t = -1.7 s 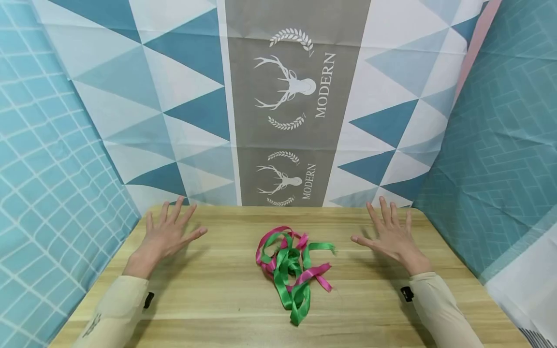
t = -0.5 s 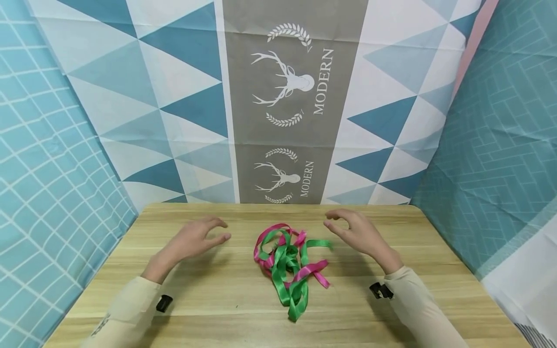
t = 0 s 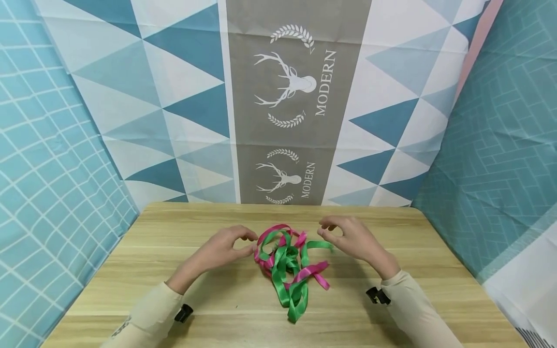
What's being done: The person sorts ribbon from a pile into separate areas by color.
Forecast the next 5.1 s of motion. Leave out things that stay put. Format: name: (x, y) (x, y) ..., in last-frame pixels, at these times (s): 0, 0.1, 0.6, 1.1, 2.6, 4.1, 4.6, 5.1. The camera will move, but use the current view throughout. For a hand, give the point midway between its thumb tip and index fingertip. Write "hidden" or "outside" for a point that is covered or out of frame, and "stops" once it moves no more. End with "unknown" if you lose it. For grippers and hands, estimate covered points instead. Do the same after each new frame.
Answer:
pink satin ribbon: (270, 230) (270, 230) (271, 230) (271, 232) (276, 251) (279, 209) (276, 206) (273, 203)
left hand: (252, 245) (256, 249) (265, 267) (264, 262) (254, 263) (193, 221) (177, 213) (161, 205)
right hand: (314, 231) (312, 232) (299, 241) (282, 247) (291, 249) (352, 207) (362, 205) (370, 205)

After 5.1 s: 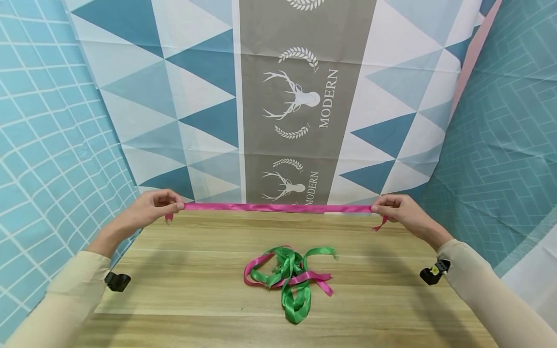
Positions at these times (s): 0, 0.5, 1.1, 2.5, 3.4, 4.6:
left hand: (175, 207) (167, 202) (160, 198) (185, 211) (184, 214) (224, 220)
right hand: (371, 212) (383, 212) (387, 212) (366, 215) (362, 220) (344, 217)

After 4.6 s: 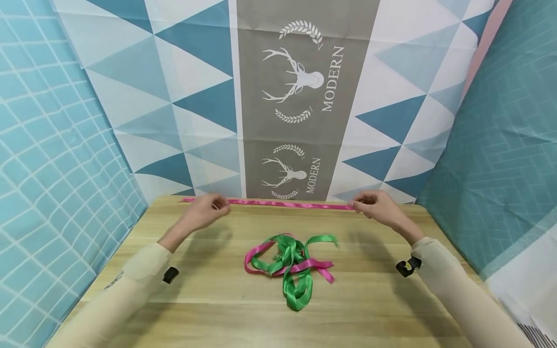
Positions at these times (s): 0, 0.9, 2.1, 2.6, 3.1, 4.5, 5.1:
pink satin ribbon: (252, 253) (257, 252) (278, 234) (279, 230) (279, 213) (289, 199) (286, 192)
left hand: (223, 210) (253, 255) (271, 235) (269, 235) (254, 224) (244, 207) (222, 189)
right hand: (347, 207) (306, 231) (279, 238) (284, 230) (298, 209) (325, 198) (338, 203)

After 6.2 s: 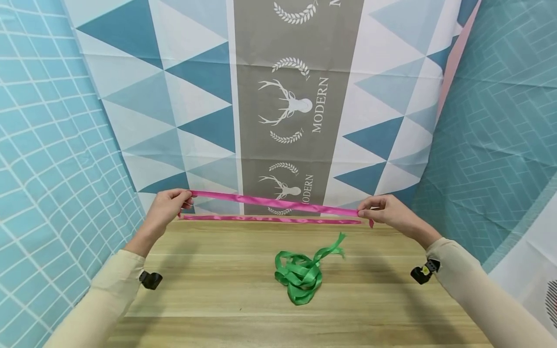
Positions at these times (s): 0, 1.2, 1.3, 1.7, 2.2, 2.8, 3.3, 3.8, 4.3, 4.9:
pink satin ribbon: (277, 203) (268, 205) (268, 205) (270, 210) (269, 218) (267, 222) stops
left hand: (185, 195) (164, 200) (165, 202) (170, 210) (175, 220) (175, 226) (175, 225) (185, 211) (285, 262) (295, 279)
right hand: (356, 216) (365, 214) (364, 213) (362, 214) (352, 222) (348, 228) (346, 226) (353, 220) (328, 243) (321, 257)

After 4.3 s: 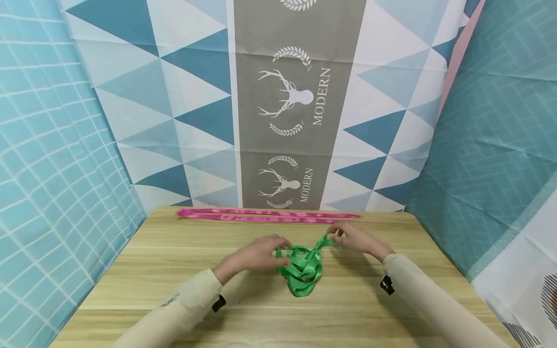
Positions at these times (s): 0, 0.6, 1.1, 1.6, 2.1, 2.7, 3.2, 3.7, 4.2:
green satin ribbon: (305, 259) (309, 265) (294, 265) (280, 259) (279, 264) (283, 259) stops
green satin ribbon: (302, 278) (301, 284) (279, 271) (256, 270) (259, 278) stops
left hand: (285, 256) (295, 273) (266, 266) (236, 261) (259, 255) (302, 240) (297, 235) (302, 244) (299, 239)
right hand: (327, 237) (320, 252) (329, 249) (334, 241) (322, 231) (321, 231) (317, 233) (306, 240) (309, 237)

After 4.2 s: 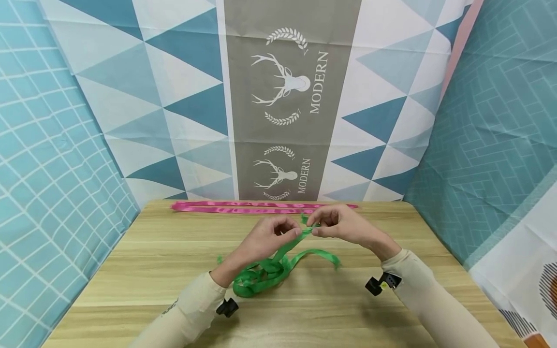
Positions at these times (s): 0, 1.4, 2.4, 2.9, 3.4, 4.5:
green satin ribbon: (280, 253) (273, 236) (243, 216) (244, 209) (248, 211) (248, 202)
left hand: (297, 234) (270, 240) (222, 220) (211, 213) (222, 213) (203, 212)
right hand: (306, 232) (322, 219) (350, 203) (353, 202) (361, 196) (375, 197)

